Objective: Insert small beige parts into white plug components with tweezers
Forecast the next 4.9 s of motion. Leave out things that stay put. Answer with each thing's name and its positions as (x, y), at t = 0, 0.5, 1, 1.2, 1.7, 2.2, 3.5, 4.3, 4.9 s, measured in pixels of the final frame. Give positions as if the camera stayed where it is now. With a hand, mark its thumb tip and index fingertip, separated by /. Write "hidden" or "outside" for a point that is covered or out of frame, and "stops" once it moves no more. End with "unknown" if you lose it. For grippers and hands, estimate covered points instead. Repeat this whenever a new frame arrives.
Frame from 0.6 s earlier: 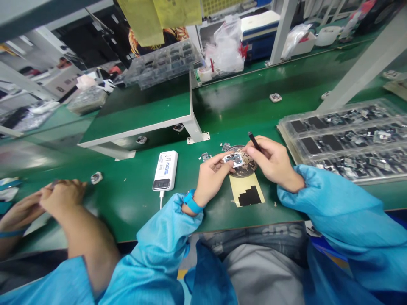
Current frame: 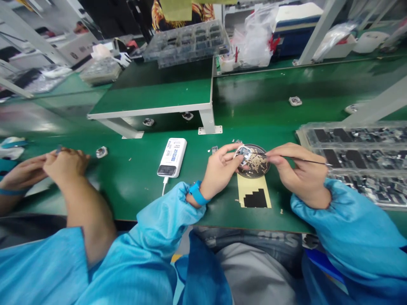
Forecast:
black tweezers: (298, 159) (288, 165) (302, 149) (266, 155) (263, 156) (264, 156) (275, 145) (259, 162) (275, 149)
white plug component: (242, 153) (240, 152) (245, 156) (246, 159) (247, 161) (251, 161) (248, 159) (242, 160) (242, 129)
left hand: (248, 155)/(243, 146) (245, 151)/(242, 144) (250, 156)/(248, 149) (255, 160)/(253, 151) (255, 164)/(255, 153) (254, 166)/(255, 160) (250, 161)/(251, 157) (241, 162)/(247, 157) (242, 125)/(243, 123)
right hand: (269, 159)/(266, 158) (263, 164)/(260, 162) (282, 152)/(274, 155) (254, 161)/(254, 156) (251, 162)/(252, 162) (249, 164)/(258, 163) (256, 149)/(257, 152) (252, 164)/(249, 161) (266, 149)/(259, 154)

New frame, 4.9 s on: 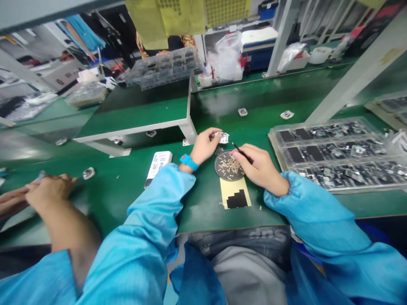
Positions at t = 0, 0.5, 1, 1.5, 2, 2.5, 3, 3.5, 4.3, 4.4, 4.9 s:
black tweezers: (243, 153) (249, 155) (244, 163) (239, 174) (238, 174) (258, 154) (254, 157) (252, 158) (254, 156) stops
white plug component: (222, 137) (220, 133) (218, 130) stops
white plug component: (242, 112) (242, 112) (223, 116) (213, 152) (223, 165) stops
left hand: (220, 135)/(221, 132) (243, 116)/(243, 105) (227, 119)/(229, 106) (221, 152)/(218, 147) (227, 157)/(226, 157) (231, 162)/(227, 160) (229, 163)/(226, 159) (229, 163)/(227, 159) (226, 156)/(227, 157) stops
right hand: (235, 154)/(232, 159) (243, 154)/(241, 162) (237, 173)/(236, 171) (233, 182)/(236, 181) (233, 182)/(235, 182) (246, 160)/(248, 158) (240, 162)/(238, 161) (239, 162)/(237, 160) (240, 161)/(241, 158) stops

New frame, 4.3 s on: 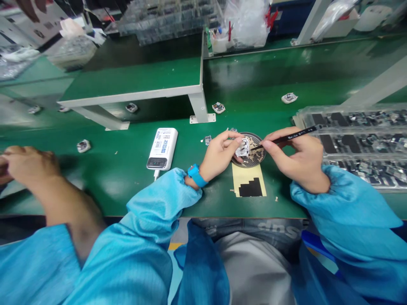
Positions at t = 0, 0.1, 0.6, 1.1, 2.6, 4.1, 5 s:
black tweezers: (284, 139) (284, 138) (283, 136) (295, 143) (267, 143) (268, 138) hidden
white plug component: (242, 147) (242, 146) (242, 147) (240, 145) (245, 142) (249, 136) hidden
small circuit board: hidden hidden hidden hidden (246, 147) (251, 136) hidden
left hand: (245, 138)/(244, 139) (245, 138)/(243, 138) (246, 138)/(244, 138) (242, 141)/(239, 136) (239, 138)/(245, 131) (252, 152)/(243, 128) unknown
right hand: (263, 145)/(265, 140) (263, 144)/(265, 140) (266, 141)/(267, 140) (289, 133)/(280, 152) (252, 150)/(254, 154) (254, 141)/(249, 145) unknown

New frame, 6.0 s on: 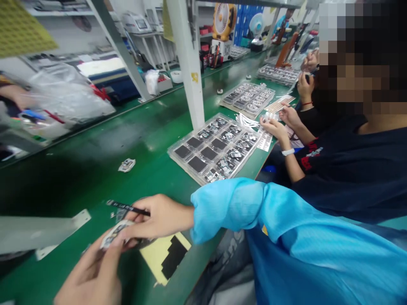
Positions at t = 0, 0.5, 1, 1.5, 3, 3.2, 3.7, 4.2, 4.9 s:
black tweezers: (129, 208) (142, 208) (143, 209) (143, 224) (144, 233) (149, 232) (153, 231) (143, 216) (148, 194)
white plug component: (116, 235) (108, 254) (109, 258) (105, 263) (95, 183) stops
white plug component: (127, 165) (127, 165) (127, 165) (127, 165) (92, 197) (107, 250) (124, 246) (136, 245) (127, 245)
left hand: (122, 237)/(114, 229) (130, 240)/(131, 227) (131, 241)/(134, 227) (132, 243)/(134, 229) (105, 200)/(103, 193) (112, 238)/(115, 222) (138, 233)/(141, 226) (150, 238)/(137, 235) (133, 239)/(135, 229)
right hand: (109, 254)/(125, 232) (130, 222)/(131, 222) (130, 229)/(130, 226) (133, 239)/(133, 236) (136, 252)/(144, 247) (145, 253)/(152, 245) (151, 252)/(157, 243) (132, 245)/(141, 231) (131, 214)/(143, 200)

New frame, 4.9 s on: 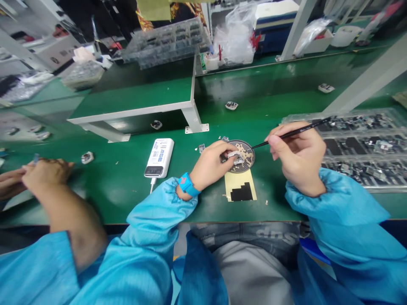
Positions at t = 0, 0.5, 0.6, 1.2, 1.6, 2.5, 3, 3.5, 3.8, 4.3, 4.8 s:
black tweezers: (291, 133) (297, 135) (297, 135) (287, 141) (277, 146) (273, 148) (271, 149) (272, 149) (272, 149) (272, 147) (273, 142)
white plug component: (235, 157) (224, 146) (224, 146) (233, 157) (233, 157) (233, 158) (232, 158) (233, 157) (236, 158) (237, 159) (234, 156)
left hand: (233, 157)/(238, 152) (224, 145)/(230, 143) (225, 146)/(231, 143) (242, 156)/(240, 152) (240, 156)/(240, 150) (240, 155)/(240, 148) (241, 155)/(241, 148) (241, 157)/(241, 147) (245, 162)/(244, 149) (246, 163)/(247, 150) (243, 156)/(244, 145)
right hand: (268, 138)/(275, 136) (280, 137)/(282, 131) (278, 137)/(282, 132) (264, 144)/(272, 143) (252, 152)/(257, 151) (252, 153)/(255, 152) (251, 154)/(255, 152) (251, 155)/(254, 151) (249, 156)/(254, 151) (250, 154)/(254, 149) (255, 146)/(261, 141)

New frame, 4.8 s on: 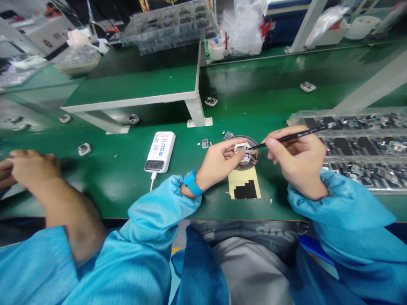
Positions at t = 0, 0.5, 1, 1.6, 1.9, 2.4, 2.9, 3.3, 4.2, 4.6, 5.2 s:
black tweezers: (285, 139) (285, 142) (281, 142) (279, 140) (275, 142) (391, 141) (396, 158) (260, 134) (265, 137) (264, 137) (261, 138)
white plug component: (242, 152) (241, 149) (239, 149) (239, 148) (236, 146) (232, 149) (241, 155) (235, 147) (242, 143) stops
left hand: (249, 153)/(250, 141) (244, 143)/(246, 135) (244, 143)/(245, 135) (239, 144)/(245, 134) (238, 142)/(242, 134) (244, 149)/(239, 141) (246, 143)/(245, 149) (240, 148)/(241, 142) (247, 151)/(245, 132) (245, 152)/(246, 134) (249, 153)/(248, 138)
right hand: (264, 143)/(271, 138) (259, 150)/(264, 144) (258, 150)/(262, 145) (259, 147)/(265, 147) (256, 149)/(262, 147) (360, 149)/(361, 150) (357, 164)/(376, 163) (246, 149)/(250, 147) (248, 141)/(254, 155) (248, 142)/(254, 155) (243, 150)/(246, 140)

